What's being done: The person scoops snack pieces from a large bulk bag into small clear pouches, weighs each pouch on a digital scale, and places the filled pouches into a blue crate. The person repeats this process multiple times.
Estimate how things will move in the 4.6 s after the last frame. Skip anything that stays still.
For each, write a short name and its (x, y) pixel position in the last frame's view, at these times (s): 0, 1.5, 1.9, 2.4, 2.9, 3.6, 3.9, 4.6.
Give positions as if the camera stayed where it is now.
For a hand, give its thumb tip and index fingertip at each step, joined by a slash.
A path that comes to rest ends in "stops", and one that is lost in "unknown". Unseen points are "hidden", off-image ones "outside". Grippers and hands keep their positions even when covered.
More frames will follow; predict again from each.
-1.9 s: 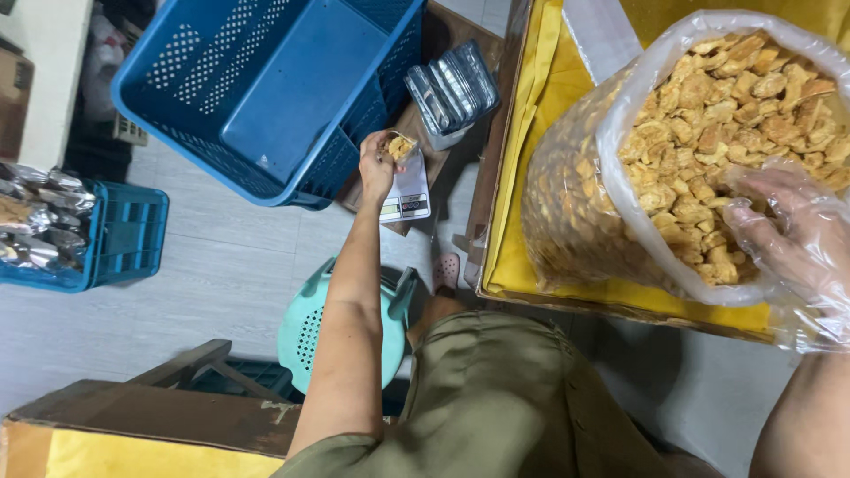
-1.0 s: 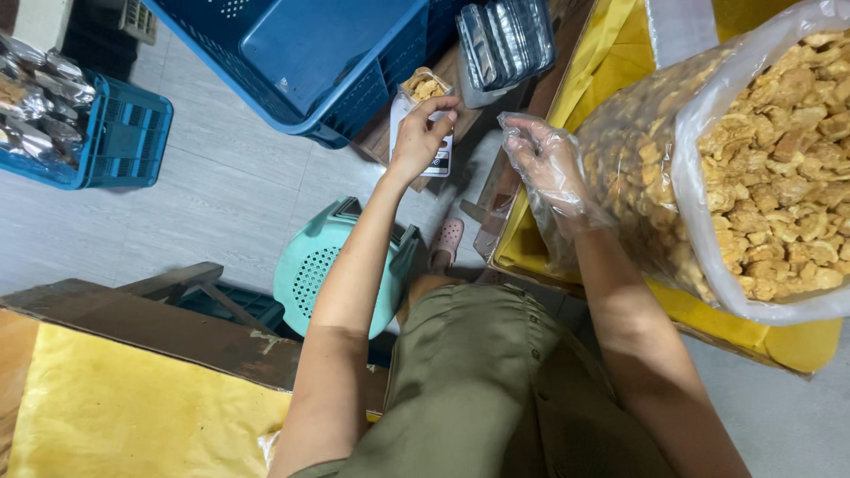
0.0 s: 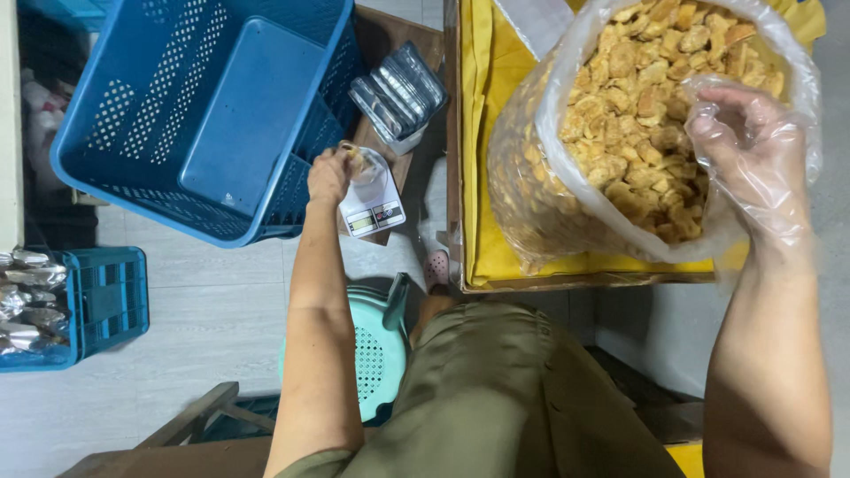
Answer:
clear pouch filled with snacks: (361, 167) hidden outside outside outside outside outside (845, 175)
right hand: (686, 120)/(697, 98) outside outside outside outside outside outside outside

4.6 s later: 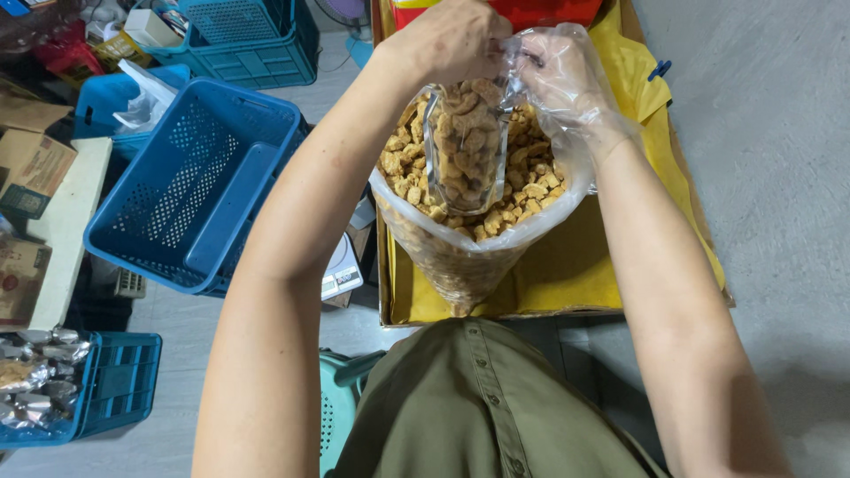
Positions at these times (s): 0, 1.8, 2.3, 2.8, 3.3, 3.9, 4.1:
clear pouch filled with snacks: (466, 137) (150, 141) (230, 223) (280, 217) (255, 212) stops
left hand: (491, 63)/(486, 49) (149, 115)/(156, 104) (242, 226)/(245, 214) (293, 227)/(294, 213) (313, 196)/(316, 192) (328, 214)/(330, 213) (314, 209)/(320, 205)
right hand: (516, 58)/(509, 60) (233, 142)/(236, 127) (215, 171)/(229, 157) (253, 191)/(251, 183) (249, 146)/(247, 146) (387, 103)/(399, 97) (424, 115)/(435, 107)

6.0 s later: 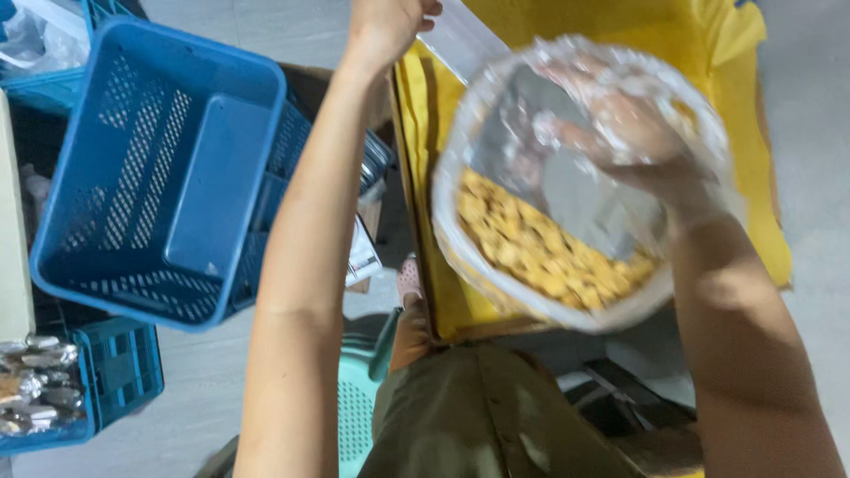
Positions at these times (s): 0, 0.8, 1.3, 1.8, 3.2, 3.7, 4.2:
empty silver-backed zip pouch: (558, 173) (534, 172) (529, 164) (536, 143) stops
small clear plastic bag: hidden hidden hidden hidden (700, 242) (674, 238) (639, 230)
flat whitish stack of plastic bags: (462, 40) (459, 42) (446, 48) (455, 25) stops
single golden snack piece: hidden hidden hidden hidden (718, 168) (718, 168) (669, 138)
left hand: outside outside (401, 9)/outside outside (692, 237)/(676, 199) (652, 255)/(662, 241) (621, 224)/(627, 201)
right hand: (546, 127)/(541, 62) (520, 154)/(530, 123) (520, 150)/(522, 111) (551, 101)/(584, 38) (759, 224)/(765, 216) (700, 230)/(703, 223) (651, 172)/(653, 139)

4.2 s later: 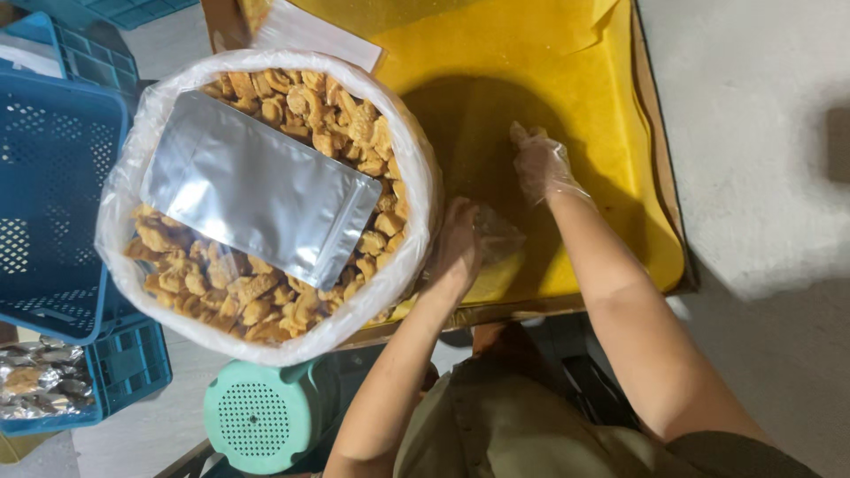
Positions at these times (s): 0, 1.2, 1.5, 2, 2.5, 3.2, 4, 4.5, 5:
empty silver-backed zip pouch: (259, 187) (259, 187) (259, 187) (259, 187) (259, 187) (259, 187) (259, 187) (259, 187) (256, 167)
small clear plastic bag: (493, 236) (522, 253) (526, 253) (528, 274) (582, 259) (615, 253) (609, 212) stops
left hand: (470, 233)/(478, 207) (509, 259)/(511, 217) (504, 279)/(501, 235) (521, 318)/(526, 290) (575, 296)/(587, 268) (638, 209)/(639, 211) (651, 180)/(696, 171) (434, 111)/(422, 102) (319, 232)/(307, 204)
right hand: (520, 165)/(517, 129) (555, 264)/(521, 244) (541, 275)/(521, 260) (564, 299)/(543, 287) (643, 282)/(626, 268) (681, 278)/(679, 266) (755, 293)/(753, 263) (673, 209)/(664, 175) (350, 214)/(353, 186)

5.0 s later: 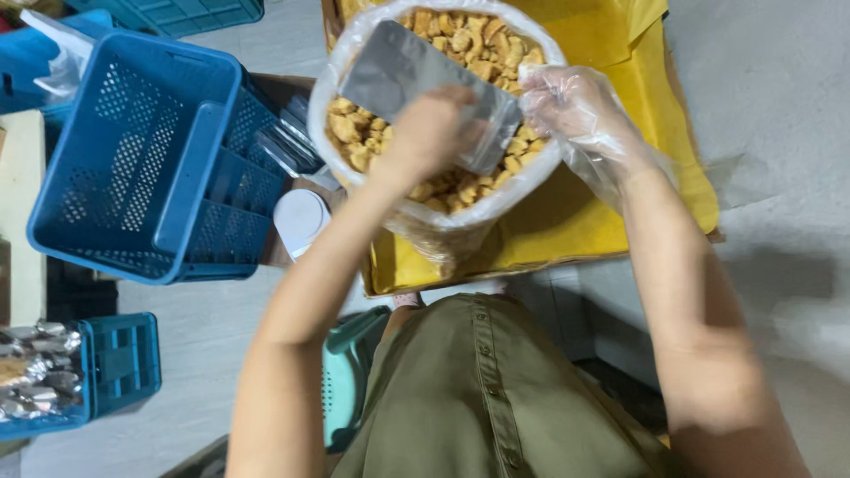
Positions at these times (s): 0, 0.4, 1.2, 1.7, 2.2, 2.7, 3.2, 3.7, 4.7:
empty silver-backed zip pouch: (418, 86) (450, 89) (424, 85) (417, 91) (408, 85) (410, 70) (454, 74) (471, 66) (464, 77)
left hand: (480, 126)/(473, 104) (517, 157)/(493, 147) (483, 128)/(470, 132) (467, 135)/(455, 139) (448, 135)/(461, 115) (428, 130)/(422, 77) (369, 71)/(343, 44) (373, 88)/(366, 82) (401, 78)/(395, 73)
right hand: (526, 98)/(521, 88) (543, 102)/(542, 79) (493, 104)/(482, 115) (479, 113)/(478, 126) (473, 120)/(474, 119) (474, 90)/(476, 96) (525, 71)/(513, 84) (565, 74)/(558, 63) (503, 97)/(499, 106)

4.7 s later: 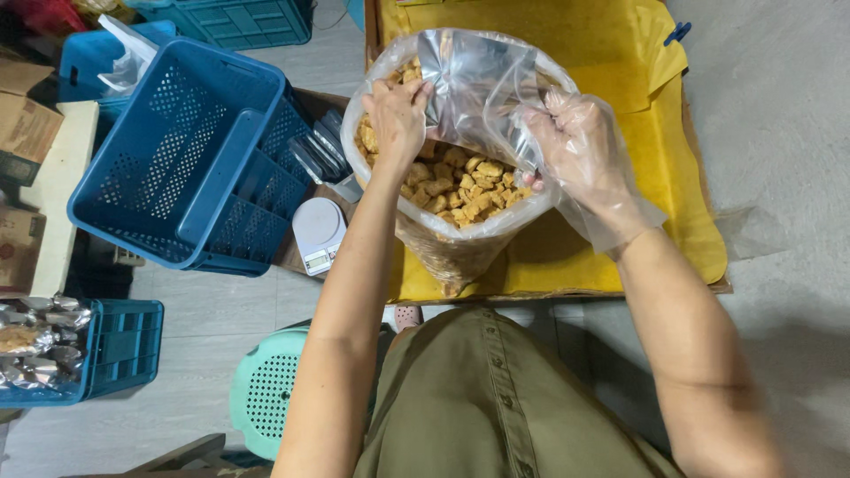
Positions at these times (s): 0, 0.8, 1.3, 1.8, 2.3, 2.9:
empty silver-backed zip pouch: (485, 96) (528, 88) (490, 99) (420, 29) outside outside
left hand: (426, 90)/(421, 85) (414, 80)/(419, 102) (485, 44)/(479, 41) outside outside outside
right hand: (522, 113)/(517, 121) (621, 74)/(611, 63) (510, 56)/(510, 56) (505, 18)/(504, 34) (425, 136)/(434, 94) (444, 157)/(462, 103)

